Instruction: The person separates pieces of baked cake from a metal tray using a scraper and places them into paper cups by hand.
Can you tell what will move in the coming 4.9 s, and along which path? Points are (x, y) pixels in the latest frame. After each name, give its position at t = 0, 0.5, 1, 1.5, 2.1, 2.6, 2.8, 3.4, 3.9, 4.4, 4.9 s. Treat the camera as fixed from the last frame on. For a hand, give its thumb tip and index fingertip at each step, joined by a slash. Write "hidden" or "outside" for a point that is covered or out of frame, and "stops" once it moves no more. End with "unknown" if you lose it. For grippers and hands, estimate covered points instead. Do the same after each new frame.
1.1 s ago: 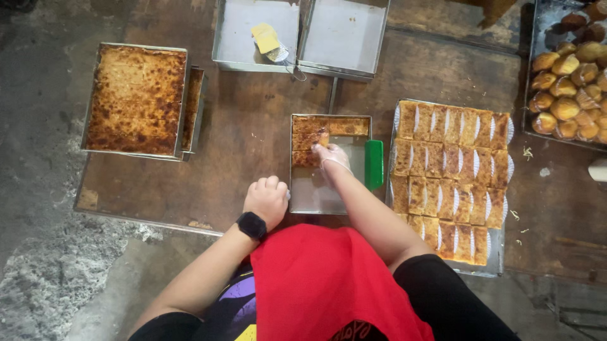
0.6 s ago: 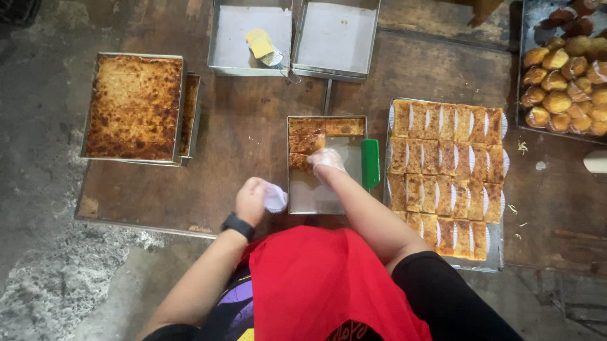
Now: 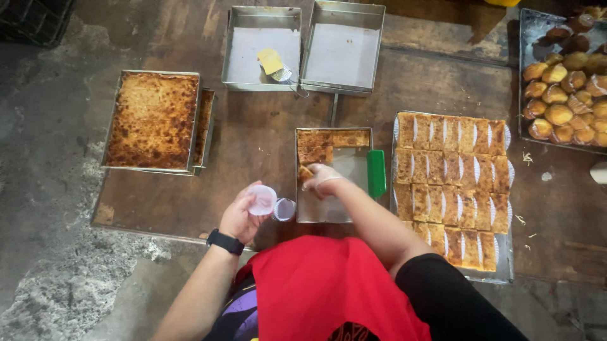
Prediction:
slice of baked cake: (306, 173) (316, 195) (321, 195) (378, 201) (532, 323) outside outside (560, 275) (551, 267) stops
white fluted paper cup: (261, 200) (283, 189) (318, 212) (367, 212) (469, 279) outside (573, 334) (567, 298) (563, 270) stops
left hand: (253, 197)/(259, 185) (278, 177)/(283, 169) (308, 185)/(326, 182) (352, 183)/(377, 183) (491, 266)/(496, 287) (449, 255)/(450, 247) (396, 278)/(405, 290) (286, 319)/(281, 317) (347, 337)/(335, 336) outside (262, 317)/(294, 274)
right hand: (304, 188)/(305, 171) (329, 186)/(318, 179) (327, 186)/(323, 172) (367, 210)/(371, 203) (494, 274)/(462, 252) (562, 312)/(546, 291) (567, 306)/(537, 277) (522, 261)/(516, 260) (565, 278)/(556, 277) outside outside

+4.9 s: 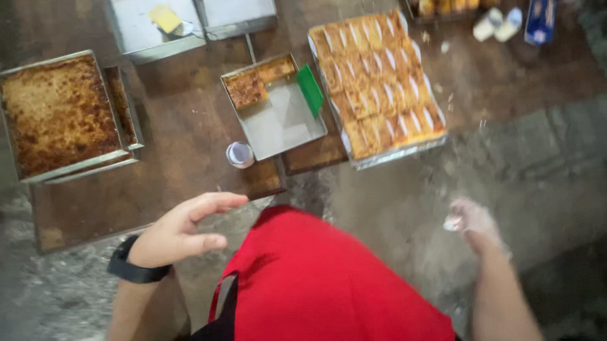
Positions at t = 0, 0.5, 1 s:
left hand: (226, 244)/(243, 201) (174, 224)/(163, 189) unknown
right hand: (455, 210)/(451, 202) (323, 113)/(325, 104) (209, 26)/(213, 27)

